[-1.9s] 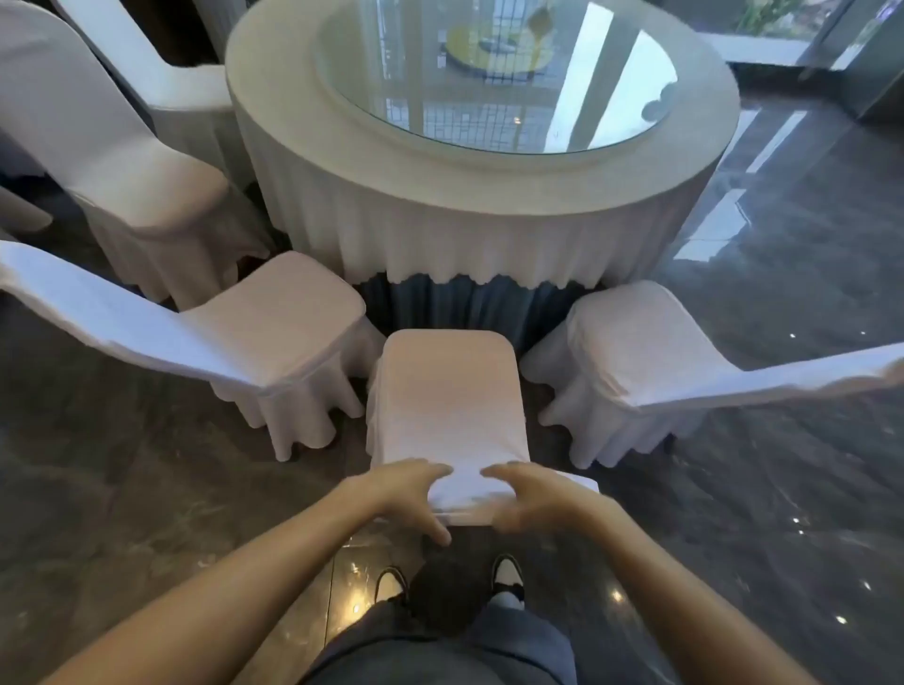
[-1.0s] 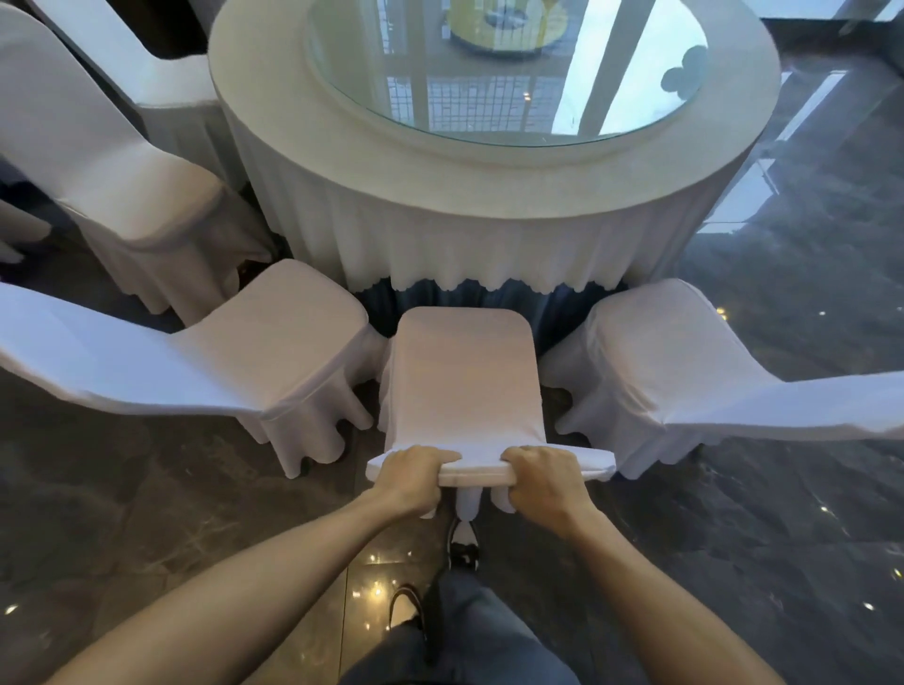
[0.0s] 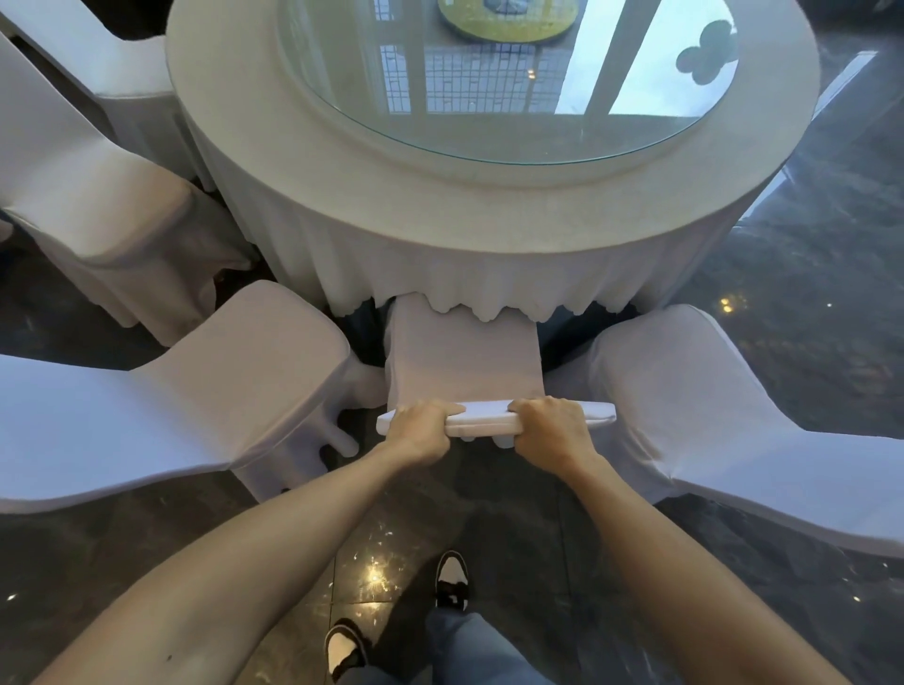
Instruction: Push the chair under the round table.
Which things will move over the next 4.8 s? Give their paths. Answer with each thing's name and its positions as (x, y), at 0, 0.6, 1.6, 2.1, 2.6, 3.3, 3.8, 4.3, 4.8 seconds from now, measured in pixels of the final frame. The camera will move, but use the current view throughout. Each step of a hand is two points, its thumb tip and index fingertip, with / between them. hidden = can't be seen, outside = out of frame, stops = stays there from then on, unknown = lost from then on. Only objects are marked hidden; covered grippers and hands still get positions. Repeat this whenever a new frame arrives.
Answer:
white covered chair: (466, 376) (446, 386) (464, 381) stops
white covered chair: (198, 410) (198, 410) (198, 410) (199, 392) (240, 380) (275, 363) (293, 330) (292, 322) (321, 327)
left hand: (441, 432)/(464, 403) (314, 385)/(333, 347) outside outside outside/(18, 402) (69, 392)/(113, 378) (126, 331)/(162, 322) (181, 343)/(205, 336) (397, 386)/(414, 351)
right hand: (520, 431)/(513, 418) (432, 434)/(431, 426) outside outside (73, 446)/(83, 439) (190, 413)/(189, 409) (222, 355)/(225, 347) (255, 347)/(265, 332) (468, 433)/(481, 411)

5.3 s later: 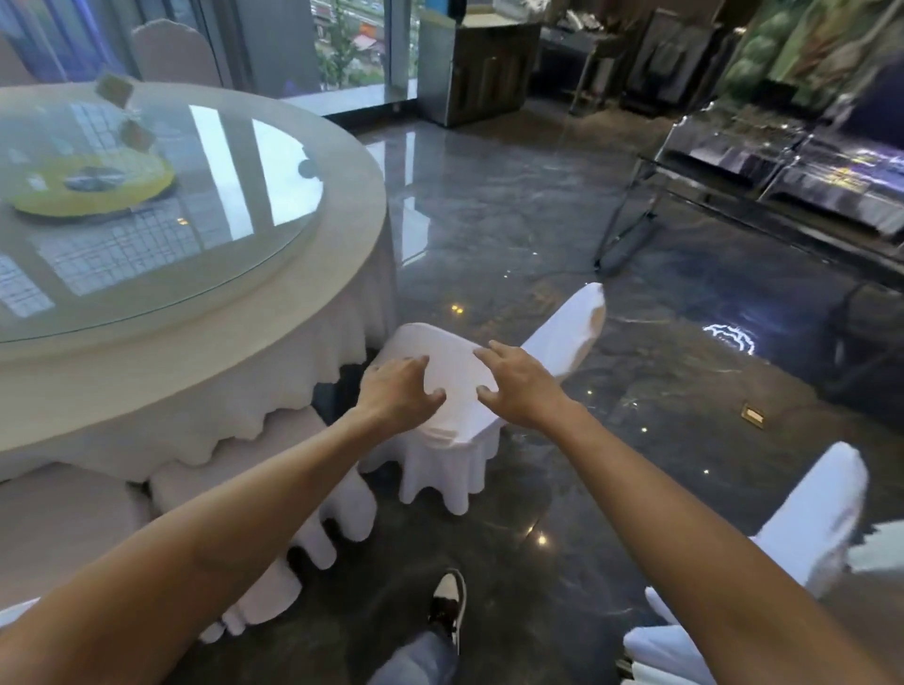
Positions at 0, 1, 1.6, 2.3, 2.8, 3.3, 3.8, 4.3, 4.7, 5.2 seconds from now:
white covered chair: (459, 395) (459, 400) (424, 402) (381, 379) (385, 383) (352, 490) (352, 490) hidden hidden hidden
left hand: (444, 385)/(426, 358) (593, 348)/(578, 340) (525, 359)/(522, 353) (438, 336)/(431, 334) (454, 318)/(441, 323) (468, 231)/(449, 236) (443, 146)/(418, 149) (385, 76)/(365, 78) (355, 56)/(335, 53) (314, 49)/(307, 54)
right hand: (478, 389)/(479, 349) (607, 322)/(583, 311) (544, 339)/(538, 339) (464, 318)/(454, 317) (485, 299)/(469, 306) (496, 215)/(488, 222) (455, 140)/(444, 141) (394, 66)/(388, 66) (361, 42)/(352, 34) (320, 43)/(311, 42)

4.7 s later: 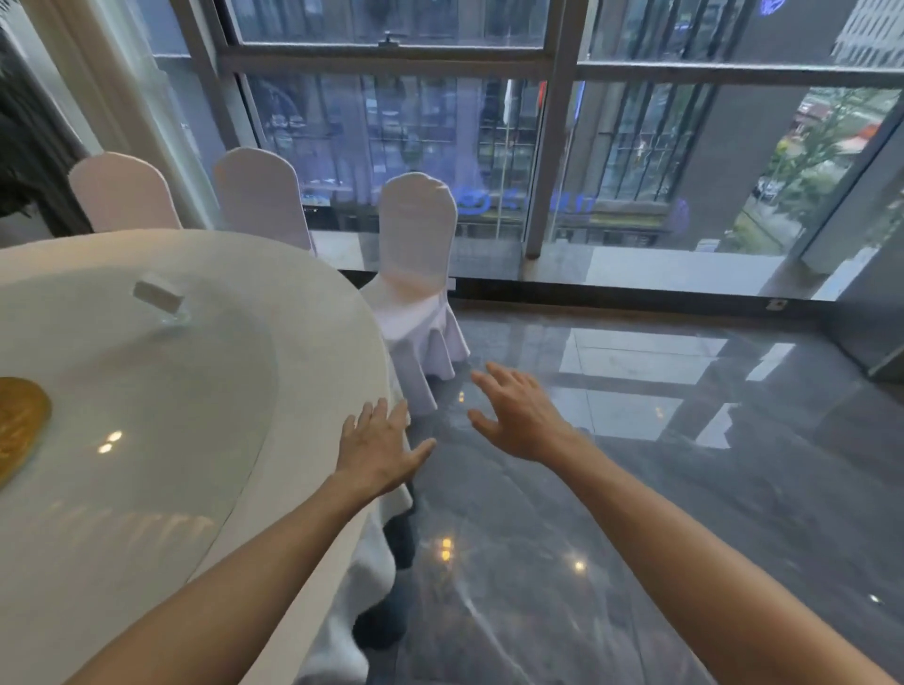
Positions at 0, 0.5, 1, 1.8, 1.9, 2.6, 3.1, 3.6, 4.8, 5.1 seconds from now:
white covered chair: (410, 290) (410, 290) (410, 290) (403, 261) (406, 262) (399, 272) (376, 283) (353, 294) stops
left hand: (438, 431)/(406, 392) (483, 302)/(469, 303) (480, 229)/(468, 235) (449, 170)/(429, 178) (448, 170)/(426, 180) (431, 181)/(416, 185) (397, 192)/(380, 194) (369, 202)/(355, 204) (277, 150)/(272, 165) (272, 134)/(261, 157)
right hand: (475, 405)/(478, 365) (506, 292)/(501, 279) (504, 228)/(498, 230) (439, 159)/(422, 153) (434, 161)/(415, 156) (410, 184)/(405, 188) (375, 188)/(374, 190) (350, 197)/(347, 198) (253, 153)/(248, 160) (245, 148)/(241, 157)

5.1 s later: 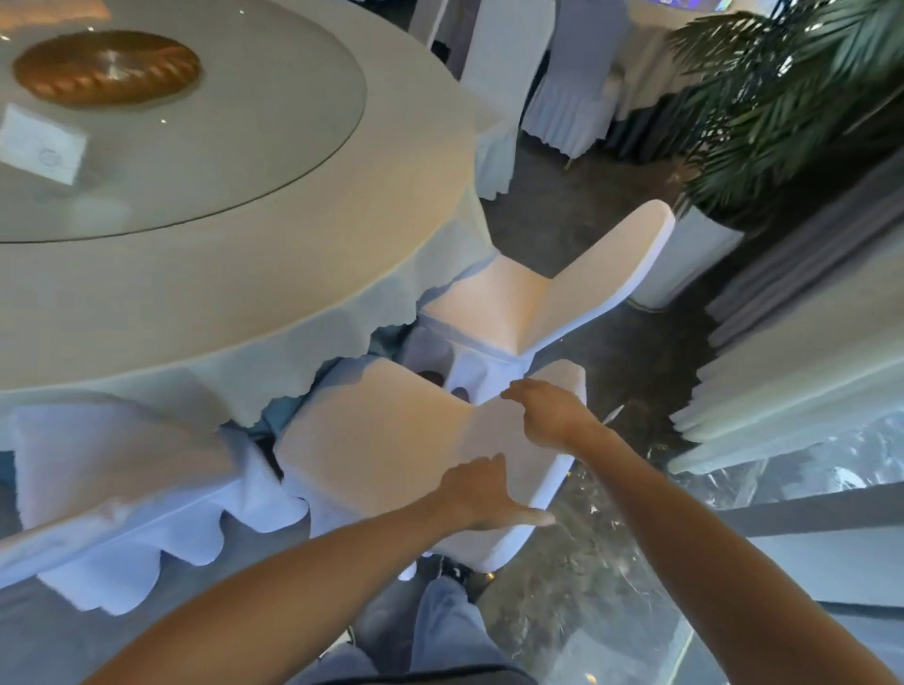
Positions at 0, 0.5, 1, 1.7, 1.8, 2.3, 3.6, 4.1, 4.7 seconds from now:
white covered chair: (445, 452) (442, 453) (371, 407) (352, 397) (355, 396) (347, 394) (376, 374) (438, 319) (438, 319)
white covered chair: (530, 308) (530, 308) (530, 308) (530, 308) (530, 308) (530, 308) (530, 308) (530, 308) (550, 297)
left hand: (558, 516)/(508, 456) (537, 490)/(522, 437) (404, 415)/(403, 379) (321, 391)/(333, 366) (318, 392)/(329, 368) (308, 409)/(312, 386) (367, 336)/(364, 332) (562, 258)/(545, 252) (669, 237)/(637, 227)
right hand: (534, 415)/(504, 395) (566, 431)/(543, 410) (455, 370)/(452, 363) (387, 355)/(385, 353) (386, 358)/(377, 351) (385, 361)/(374, 354) (423, 329)/(430, 332) (600, 233)/(593, 235) (671, 225)/(657, 206)

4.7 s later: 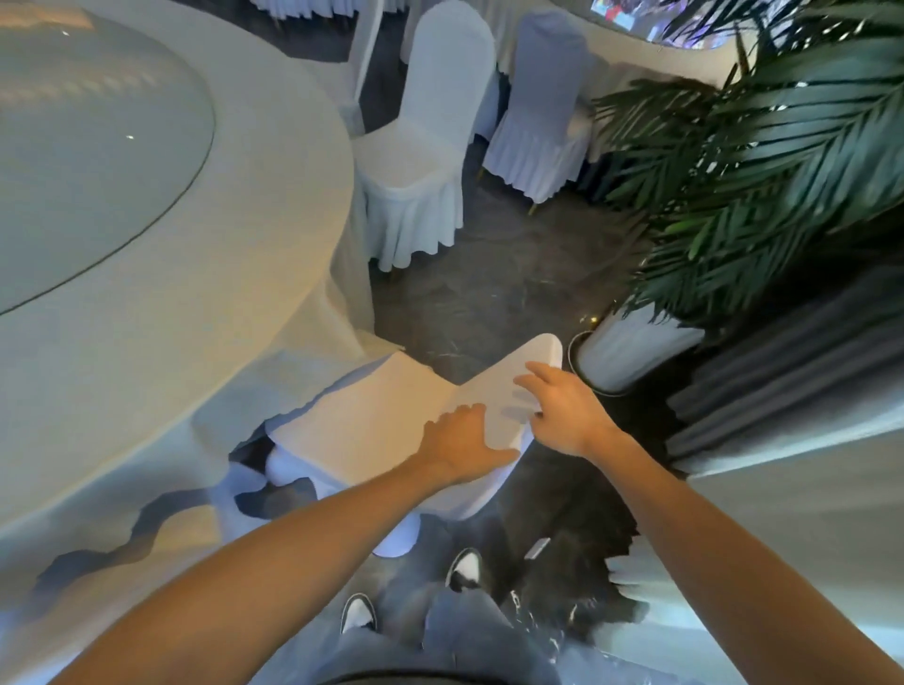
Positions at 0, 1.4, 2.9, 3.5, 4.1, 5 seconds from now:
white covered chair: (438, 424) (331, 436) (389, 313) stops
left hand: (518, 452)/(487, 413) (283, 482)/(312, 447) (434, 314)/(418, 304) (456, 176)/(442, 180) (468, 80)/(452, 76) (494, 18)/(473, 27)
right hand: (535, 415)/(520, 378) (349, 445)/(336, 437) (492, 294)/(481, 293) (497, 182)/(489, 186) (497, 94)/(486, 92) (484, 5)/outside

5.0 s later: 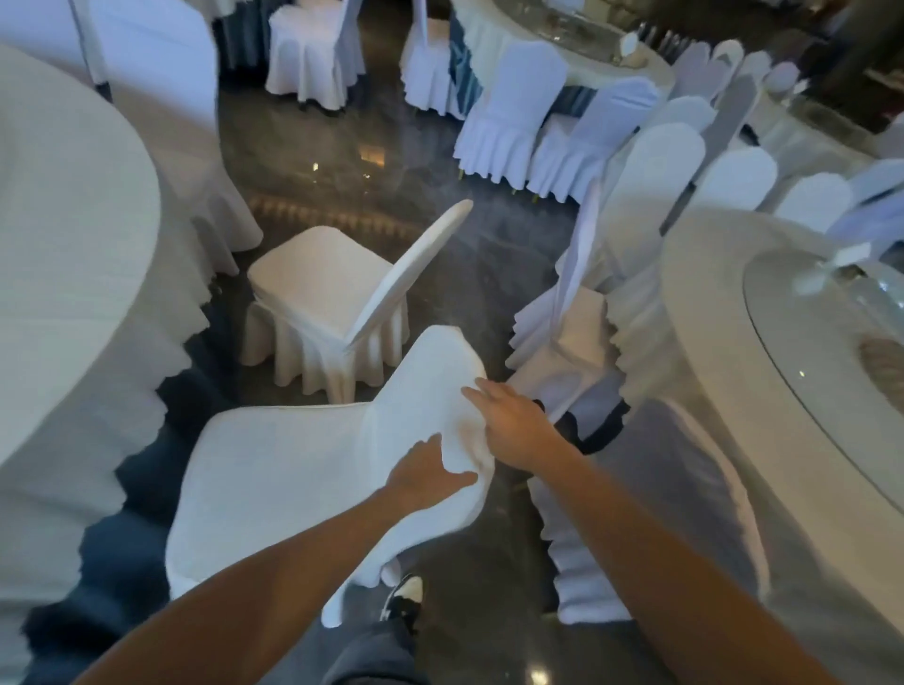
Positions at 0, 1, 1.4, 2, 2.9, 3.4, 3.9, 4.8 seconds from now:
white covered chair: (353, 466) (327, 487) (259, 491) (181, 500) (197, 495) stops
white covered chair: (346, 297) (346, 297) (346, 297) (346, 297) (346, 297) (361, 282) (361, 297) (282, 319)
left hand: (478, 475)/(446, 441) (465, 428)/(439, 411) (362, 458)/(351, 435) (226, 461)/(215, 442) (311, 345)/(266, 353) (437, 237)/(403, 228) (428, 251)/(423, 253) (344, 266)/(342, 268)
right hand: (484, 425)/(465, 388) (449, 376)/(435, 377) (369, 392)/(366, 395) (257, 396)/(247, 401) (346, 283)/(316, 281) (433, 217)/(410, 215) (467, 213)/(456, 216) (376, 211)/(370, 214)

